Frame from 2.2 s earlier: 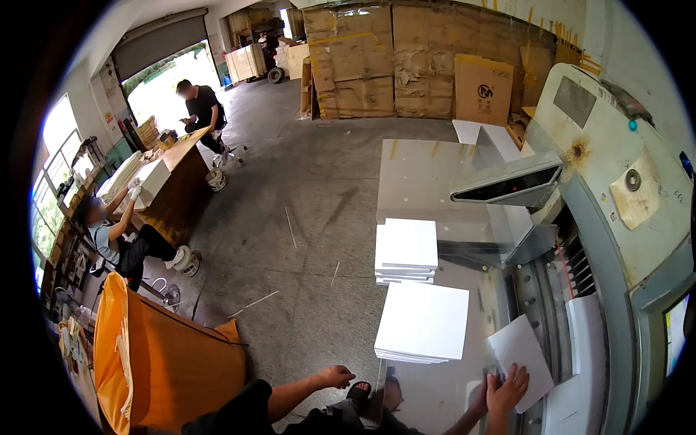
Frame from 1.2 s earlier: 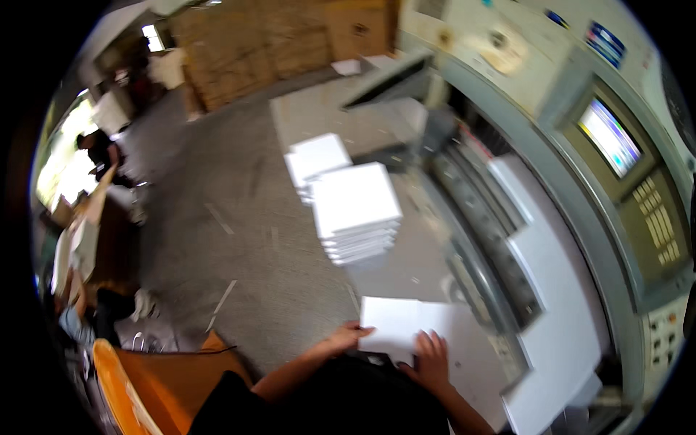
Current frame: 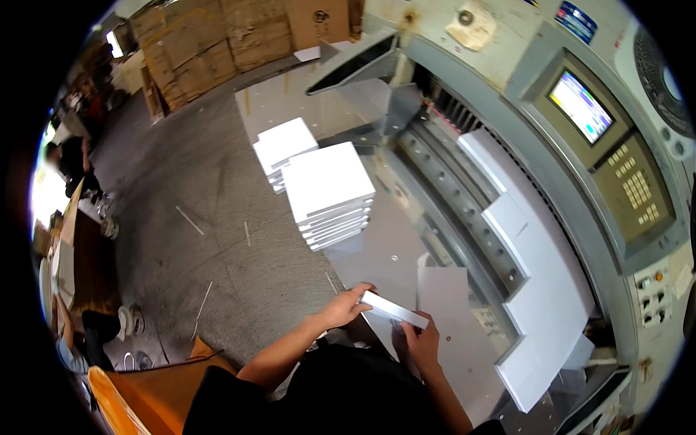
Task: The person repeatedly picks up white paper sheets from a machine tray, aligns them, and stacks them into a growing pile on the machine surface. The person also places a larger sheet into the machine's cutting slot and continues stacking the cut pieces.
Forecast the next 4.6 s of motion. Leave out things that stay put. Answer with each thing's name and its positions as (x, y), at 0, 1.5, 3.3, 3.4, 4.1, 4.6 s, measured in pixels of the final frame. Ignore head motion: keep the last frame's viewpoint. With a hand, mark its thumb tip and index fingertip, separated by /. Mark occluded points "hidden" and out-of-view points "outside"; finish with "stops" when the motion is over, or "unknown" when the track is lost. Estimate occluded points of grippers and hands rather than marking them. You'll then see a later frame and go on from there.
white paper bundle: (393, 311) (322, 178) (321, 177) (321, 177) (321, 177) hidden
white paper bundle: (444, 296) (444, 296) (399, 302) (399, 301) (396, 299) (340, 165)
left hand: (370, 307)/(374, 294) (310, 182)/(301, 195) (381, 304)/(380, 289) (382, 303)/(381, 287) (376, 299)/(371, 285) (327, 186)/(315, 186)
right hand: (405, 323)/(414, 315) (345, 174)/(361, 180) (406, 314)/(416, 306) (406, 314)/(415, 306) (403, 309)/(411, 301) (377, 183)/(384, 181)

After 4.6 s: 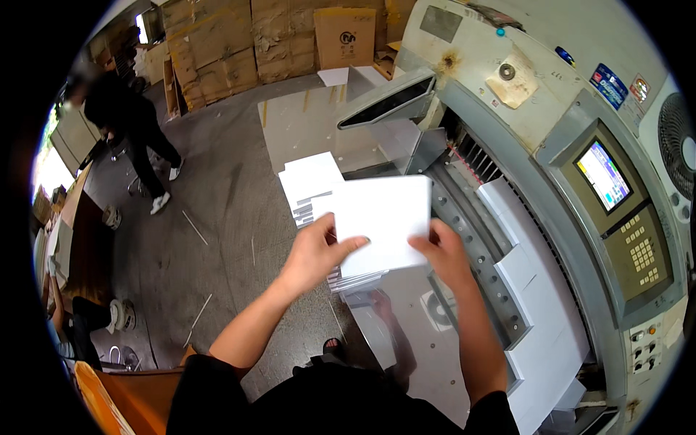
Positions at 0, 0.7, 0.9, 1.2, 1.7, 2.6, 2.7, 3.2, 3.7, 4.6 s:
white paper bundle: (381, 223) (370, 217) (366, 215) (367, 217) stops
white paper bundle: hidden hidden hidden hidden hidden (505, 407) (492, 406) (394, 360) (401, 339) (412, 318)
white paper bundle: hidden hidden hidden hidden hidden (504, 430) (495, 428) (438, 356) (456, 339) (456, 339)
left hand: (364, 241)/(349, 236) (350, 225)/(332, 225) (345, 222)/(329, 224) (345, 222)/(328, 223) (290, 203)/(290, 206) (481, 393)/(483, 386) (462, 395)/(465, 386) (367, 358)/(361, 357) (369, 334)/(371, 327) (379, 329)/(372, 310)
right hand: (410, 239)/(415, 236) (391, 221)/(395, 233) (387, 215)/(390, 228) (384, 217)/(390, 230) (398, 219)/(399, 225) outside outside (450, 357)/(461, 348) (411, 366)/(428, 349) (417, 328)/(427, 312)

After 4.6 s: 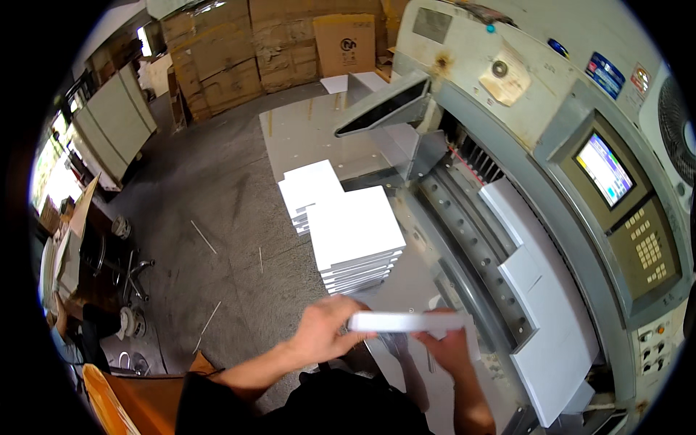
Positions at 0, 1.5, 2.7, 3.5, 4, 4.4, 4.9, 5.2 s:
white paper bundle: (405, 322) (353, 220) (397, 172) (402, 145) stops
white paper bundle: (437, 364) (437, 364) (437, 364) (437, 364) (437, 364) (431, 347) (414, 363) (416, 354)
staggered pile of white paper: (358, 250) (358, 250) (397, 211) (395, 180) stops
staggered pile of white paper: (309, 189) (309, 189) (309, 189) (319, 196) (363, 264) (361, 276) stops
left hand: (372, 333)/(366, 314) (297, 214)/(306, 225) (348, 240)/(357, 249) (299, 209)/(299, 215) (321, 268)/(324, 268) (356, 356)/(358, 358) (383, 355)/(388, 341) (390, 349)/(394, 324)
right hand: (414, 332)/(424, 316) (397, 221)/(414, 213) (412, 233)/(410, 240) (337, 204)/(348, 216) (402, 281)/(408, 283) (430, 345)/(447, 340) (404, 365)/(414, 353) (408, 357)/(424, 351)

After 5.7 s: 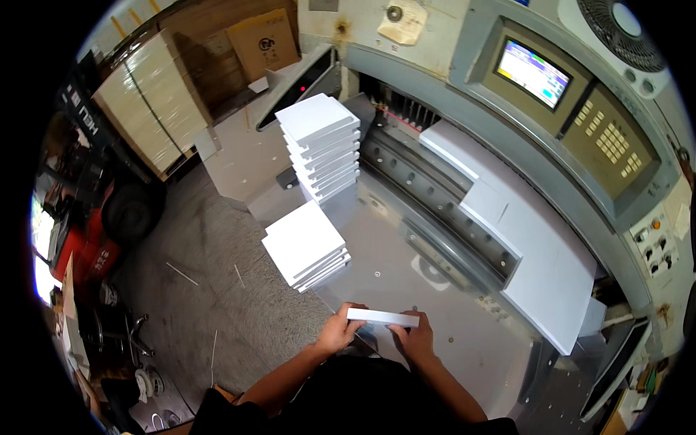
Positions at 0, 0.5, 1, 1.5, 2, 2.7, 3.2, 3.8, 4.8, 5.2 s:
white paper bundle: (383, 319) (287, 232) (296, 235) (298, 236) (298, 236) (298, 236) (298, 236) (298, 236) hidden hidden
white paper bundle: hidden hidden (536, 278) (530, 285) (451, 321) (378, 321) (378, 316) (373, 310) (298, 228) (300, 230)
white paper bundle: hidden hidden (565, 308) (567, 314) (495, 323) (435, 299) stops
left hand: (364, 323)/(360, 306) (283, 244)/(281, 245) (277, 247)/(276, 250) (237, 275)/(246, 282) (360, 346)/(358, 353) (363, 321)/(365, 308) (365, 318)/(360, 303) (357, 315)/(349, 298) (293, 240)/(282, 261) (297, 316)/(303, 325)
right hand: (392, 326)/(403, 315) (314, 234)/(328, 231) (355, 240)/(366, 235) (530, 297)/(545, 294) (445, 337)/(462, 320) (392, 332)/(400, 306) (388, 324)/(398, 313) (385, 320)/(396, 309) (331, 222)/(337, 223) (446, 287)/(461, 278)

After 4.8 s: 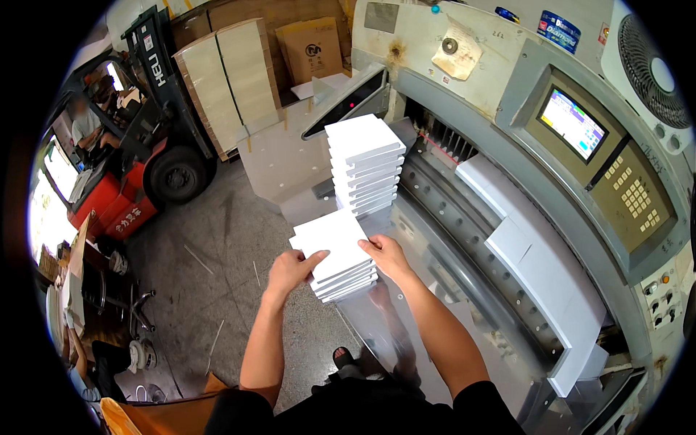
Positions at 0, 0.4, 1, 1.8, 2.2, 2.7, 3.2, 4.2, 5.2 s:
white paper bundle: (449, 330) (449, 331) (399, 335) (406, 332) (332, 240) (320, 243) stops
white paper bundle: (509, 243) (509, 243) (509, 243) (509, 243) (509, 243) (509, 243) (509, 243) (450, 293) (384, 354)
white paper bundle: hidden hidden hidden hidden hidden hidden (563, 255) (543, 301) (460, 350)
white paper bundle: hidden hidden hidden hidden hidden hidden (582, 293) (568, 321) (515, 368)
left hand: (325, 254)/(309, 271) (314, 326)/(318, 334) (374, 341)/(368, 334) (382, 334)/(374, 322) (315, 251)/(313, 260) (299, 253)/(303, 261) (422, 318)/(416, 310) (459, 317)/(452, 287) (362, 351)/(366, 350)
right hand: (362, 241)/(367, 243) (460, 318)/(475, 312) (405, 343)/(414, 329) (407, 345)/(419, 334) (359, 246)/(368, 241) (349, 244)/(366, 235) (529, 309)/(544, 306) (511, 342)/(533, 338) (394, 339)/(393, 319)

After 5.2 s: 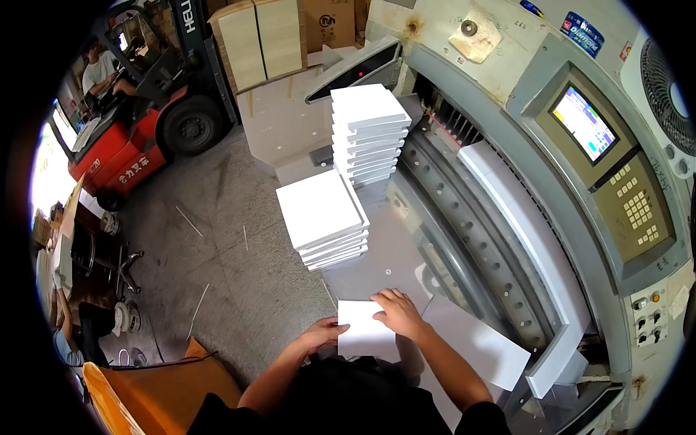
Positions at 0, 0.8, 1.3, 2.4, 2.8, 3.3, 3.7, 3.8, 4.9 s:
white paper bundle: (367, 330) (380, 304) (378, 304) (322, 202) (322, 202) (322, 202) (322, 202) (322, 202) hidden
white paper bundle: (452, 330) (452, 330) (452, 330) (452, 330) (437, 327) (371, 330) (389, 320) (392, 318) (307, 197)
left hand: (345, 324)/(348, 324) (358, 307)/(359, 290) (356, 309)/(349, 297) (264, 209)/(260, 226) (334, 336)/(329, 340) (360, 332)/(360, 321) (371, 315)/(373, 300) (371, 316)/(372, 301) (302, 206)/(295, 213)
right hand: (378, 315)/(378, 294) (384, 316)/(400, 306) (383, 314)/(396, 306) (394, 203)/(395, 210) (436, 317)/(438, 304) (384, 318)/(402, 294) (390, 328)/(405, 323) (391, 328)/(406, 322) (338, 196)/(355, 194)

